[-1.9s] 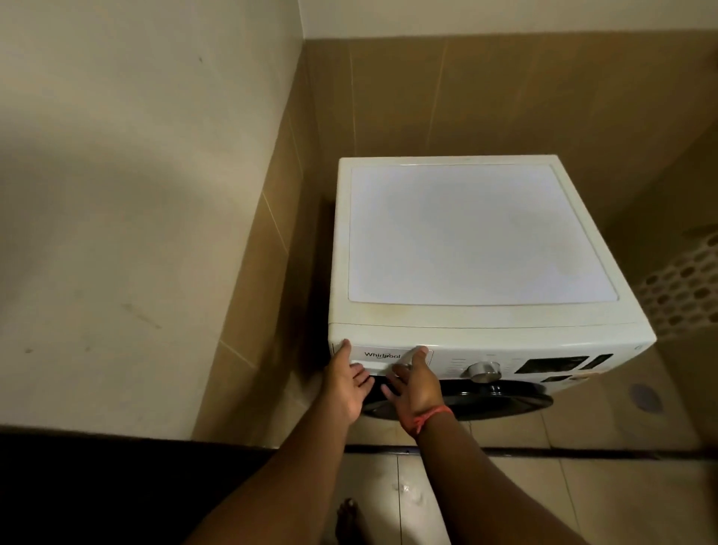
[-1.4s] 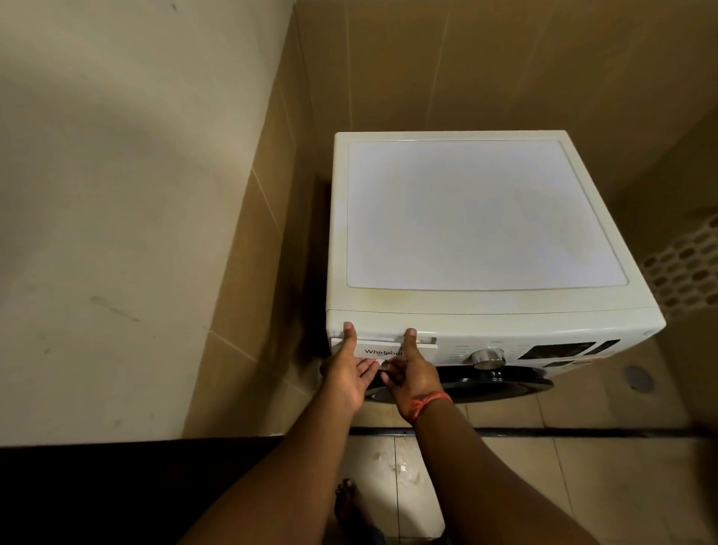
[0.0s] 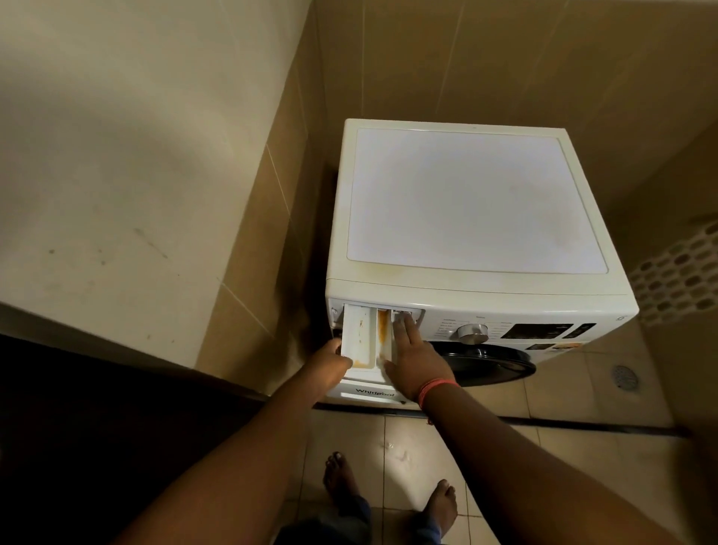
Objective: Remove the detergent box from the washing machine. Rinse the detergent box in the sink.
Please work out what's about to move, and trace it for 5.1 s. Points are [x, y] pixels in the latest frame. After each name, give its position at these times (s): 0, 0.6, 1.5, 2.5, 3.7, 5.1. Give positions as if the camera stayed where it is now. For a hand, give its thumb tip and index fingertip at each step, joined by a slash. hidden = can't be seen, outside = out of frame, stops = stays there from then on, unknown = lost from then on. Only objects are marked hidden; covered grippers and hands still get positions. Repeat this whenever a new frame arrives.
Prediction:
white detergent drawer: [375, 351] [372, 352] [389, 405] outside outside outside
left hand: [348, 359]/[343, 338] [346, 360]/[348, 336] [361, 444]/[360, 408] outside outside outside
right hand: [381, 358]/[395, 317] [370, 352]/[383, 317] [415, 418]/[424, 373] outside outside outside

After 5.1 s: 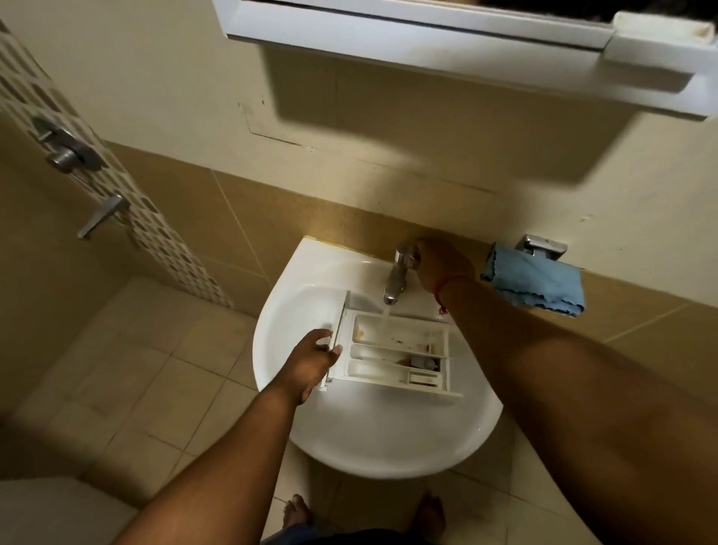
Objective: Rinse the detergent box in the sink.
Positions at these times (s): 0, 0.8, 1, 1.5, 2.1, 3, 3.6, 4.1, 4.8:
right hand: [415, 255]/[418, 253] [355, 351]/[368, 333] [359, 355]/[375, 343] [378, 369]/[363, 338] [386, 370]/[394, 351] [399, 374]/[405, 357] [368, 372]/[365, 339] [381, 368]/[384, 347] [354, 362]/[355, 332]

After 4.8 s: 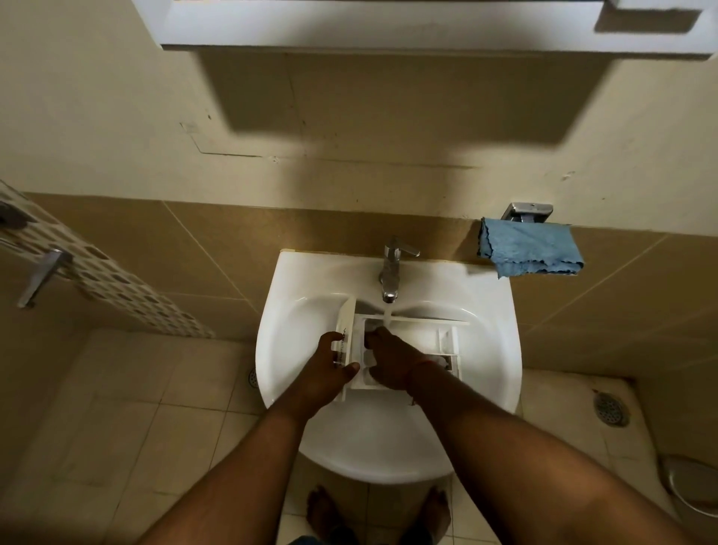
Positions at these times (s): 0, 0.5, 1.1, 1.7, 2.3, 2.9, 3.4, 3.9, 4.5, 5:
right hand: [369, 369]/[361, 337] [374, 321]/[370, 312] [404, 340]/[405, 308] [411, 350]/[407, 309] [370, 347]/[367, 305] [375, 377]/[354, 339] [421, 369]/[419, 347] [404, 360]/[408, 350] [390, 376]/[387, 365] [391, 388]/[385, 367]

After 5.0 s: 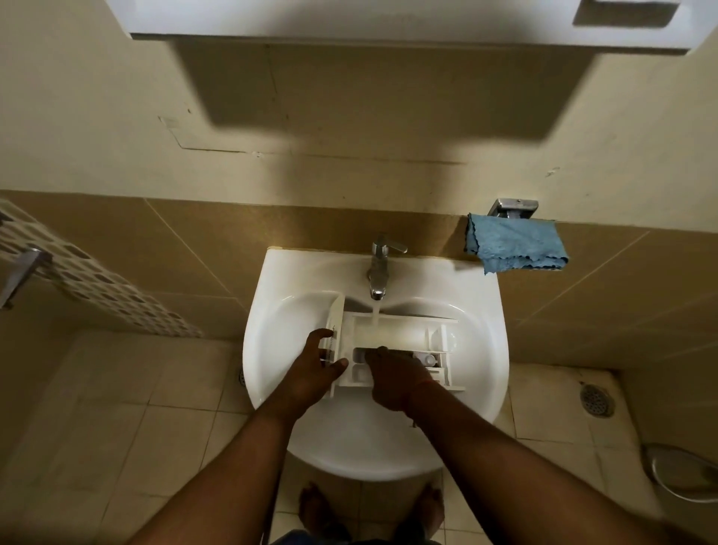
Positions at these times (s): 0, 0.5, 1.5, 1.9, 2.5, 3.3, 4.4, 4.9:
white detergent drawer: [388, 349] [386, 349] [388, 350] [386, 351] [386, 348] [387, 349] [338, 339] [348, 362]
left hand: [347, 359]/[335, 332] [346, 357]/[335, 333] [345, 357]/[335, 331] [344, 357]/[335, 333] [345, 357]/[334, 331] [346, 358]/[334, 332] [323, 344]/[301, 328] [318, 375]/[293, 380]
right hand: [379, 385]/[374, 363] [355, 317]/[346, 306] [400, 395]/[393, 378] [357, 323]/[346, 325] [396, 380]/[395, 363] [386, 379]/[390, 357] [389, 379]/[387, 378] [383, 382]/[410, 369]

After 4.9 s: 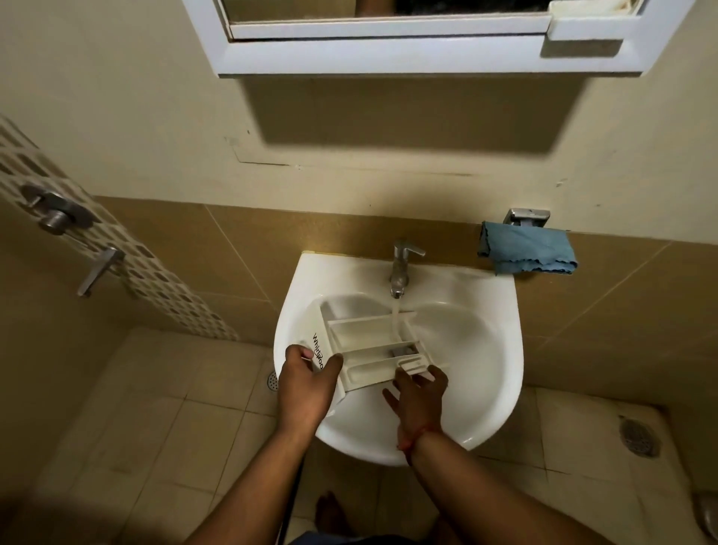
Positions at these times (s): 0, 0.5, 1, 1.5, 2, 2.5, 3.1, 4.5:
white detergent drawer: [366, 351] [371, 361] [371, 343] [386, 346] stops
left hand: [338, 357]/[316, 360] [322, 359]/[315, 382] [327, 338]/[321, 345] [357, 369]/[356, 358] [362, 365]/[361, 341] [360, 362]/[360, 346] [361, 361]/[359, 343] [362, 365]/[358, 349]
right hand: [397, 373]/[424, 365] [393, 372]/[407, 360] [396, 337]/[391, 325] [418, 340]/[411, 325] [383, 372]/[380, 368] [370, 357]/[376, 353] [375, 351]/[379, 346] [369, 356]/[378, 357]

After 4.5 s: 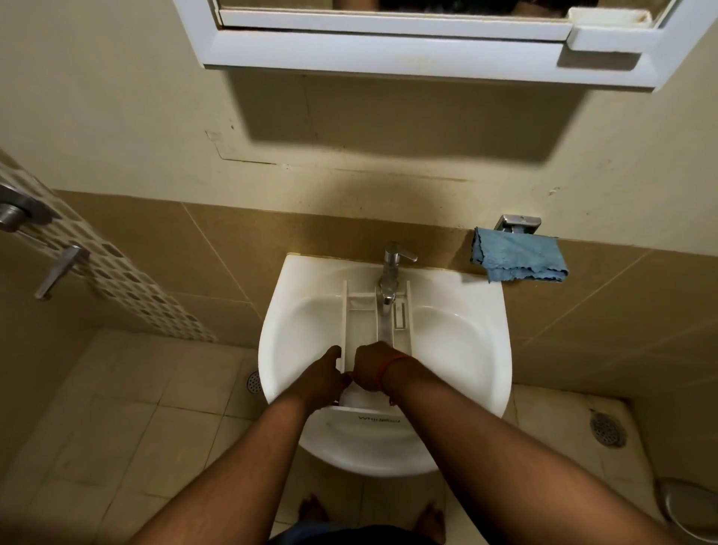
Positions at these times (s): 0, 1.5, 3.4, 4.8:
white detergent drawer: [378, 351] [376, 352] [375, 352] [388, 386]
left hand: [353, 374]/[348, 357] [355, 372]/[348, 356] [356, 372]/[347, 354] [354, 387]/[343, 381]
right hand: [361, 364]/[369, 365] [380, 360]/[383, 355] [389, 368]/[393, 368] [424, 352]/[417, 343]

